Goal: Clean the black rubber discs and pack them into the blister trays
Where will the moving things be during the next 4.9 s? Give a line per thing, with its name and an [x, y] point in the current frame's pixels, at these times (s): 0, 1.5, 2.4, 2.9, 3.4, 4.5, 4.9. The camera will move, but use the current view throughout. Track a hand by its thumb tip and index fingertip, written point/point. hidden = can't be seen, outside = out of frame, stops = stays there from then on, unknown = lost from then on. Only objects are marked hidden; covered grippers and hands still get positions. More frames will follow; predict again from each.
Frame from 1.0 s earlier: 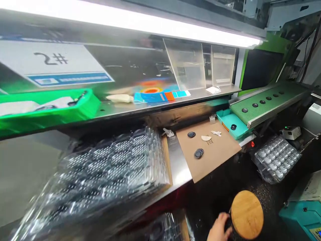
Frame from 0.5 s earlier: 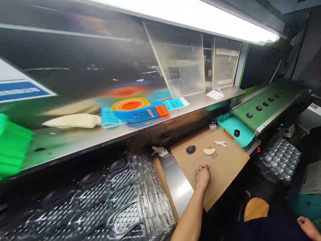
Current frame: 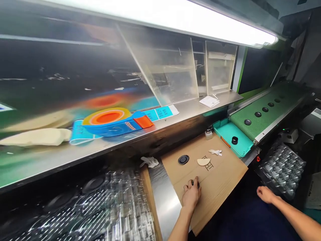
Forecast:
black rubber disc: [194, 183] [233, 131] [197, 198] hidden hidden [214, 179] [215, 179]
cream half-round sponge: [204, 161] [232, 156] [195, 204] [191, 202] [187, 199] [219, 170] [224, 173]
left hand: [197, 187]/[196, 177] [233, 130]/[230, 131] [194, 194]/[200, 187] [181, 211]/[189, 199] [189, 198]/[193, 189] [210, 179]/[213, 173] [210, 177]/[214, 171]
right hand: [258, 193]/[258, 195] [230, 165]/[226, 160] [201, 201]/[193, 199] unknown

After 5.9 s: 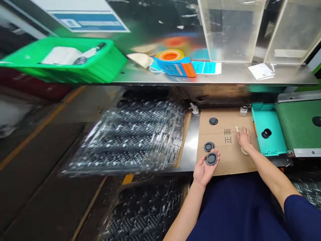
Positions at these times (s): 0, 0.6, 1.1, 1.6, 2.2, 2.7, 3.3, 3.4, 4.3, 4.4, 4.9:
black rubber disc: [211, 159] [207, 161] [214, 158] [220, 155] [221, 159] [208, 158] [210, 158] [212, 159] [206, 157] [206, 156] [203, 153]
small white cloth: [238, 130] hidden hidden [222, 156] [222, 147] [234, 152] [217, 154] [214, 154] [240, 145] [242, 142] [245, 142]
left hand: [205, 157]/[212, 150] [205, 155]/[211, 149] [216, 153]/[222, 151] [217, 150]/[223, 148] [218, 152]/[223, 150] [204, 154]/[214, 148] [206, 151]/[214, 148] [207, 151]/[214, 149] [201, 154]/[210, 149] [201, 153]/[211, 148] [195, 147]/[207, 143]
right hand: [239, 134]/[238, 131] [209, 160]/[207, 160] [218, 155]/[215, 158] [219, 156]/[217, 157] [223, 148]/[221, 150] [233, 145]/[231, 144] [212, 160]/[211, 162] [214, 159]/[213, 160] [241, 143]/[240, 144] [244, 141]/[243, 142] [242, 152]/[241, 146]

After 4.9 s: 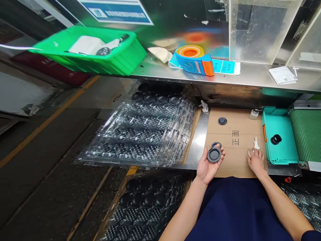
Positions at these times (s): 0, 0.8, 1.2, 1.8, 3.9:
black rubber disc: [214, 155] [216, 154] [219, 156] [218, 121] hidden
cream half-round sponge: [250, 154] [244, 159] [244, 159] [244, 161] [246, 161]
left hand: [207, 147]/[219, 145] [221, 155]/[205, 143] [219, 147]/[220, 152] [223, 121]/[221, 120] [206, 239]/[214, 220]
right hand: [250, 156]/[249, 150] [243, 160]/[242, 154] [243, 161]/[242, 155] [244, 164]/[241, 158] [248, 214]/[248, 206]

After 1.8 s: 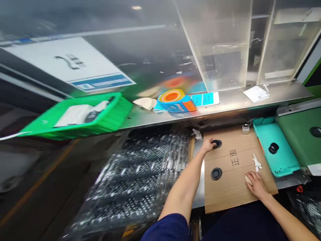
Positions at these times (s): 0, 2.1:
left hand: [219, 142]/[217, 141] outside
right hand: [250, 182]/[246, 175] outside/[264, 233]

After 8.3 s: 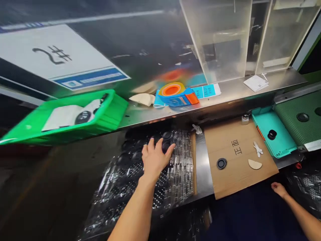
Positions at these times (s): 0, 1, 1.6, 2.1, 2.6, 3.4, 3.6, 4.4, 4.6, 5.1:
black rubber disc: [302, 117] [307, 118] [249, 160] [231, 174] [234, 173] [230, 176] [229, 177] [223, 182] [229, 179] [234, 177]
cream half-round sponge: [255, 165] [255, 165] [253, 161] [233, 165] [235, 164] [231, 173] [227, 166] [228, 173] [237, 168] [250, 162]
left hand: [174, 146]/[166, 140] [306, 121]/[302, 113] [240, 155]/[247, 155] [228, 168]/[232, 161] [229, 167]/[234, 162] [226, 169]/[230, 161] [224, 168]/[230, 163] [221, 176]/[223, 175] [225, 175]/[227, 171] [229, 175]/[232, 169]

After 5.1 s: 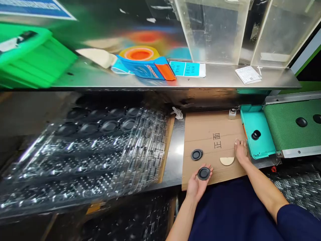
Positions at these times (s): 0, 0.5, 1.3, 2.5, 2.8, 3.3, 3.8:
black rubber disc: [204, 173] [204, 173] [212, 180] [212, 185] [211, 184] hidden hidden
small white cloth: [237, 143] [208, 168] [235, 110] hidden hidden hidden hidden
left hand: [200, 170]/[205, 164] [201, 166]/[206, 164] [208, 172]/[216, 173] [209, 177]/[215, 179] [210, 176]/[213, 179] unknown
right hand: [237, 144]/[237, 140] [204, 169]/[204, 168] [238, 110]/[236, 110] [213, 178]/[213, 179] [213, 178]/[213, 179] [213, 176]/[213, 177] [213, 176]/[213, 177]

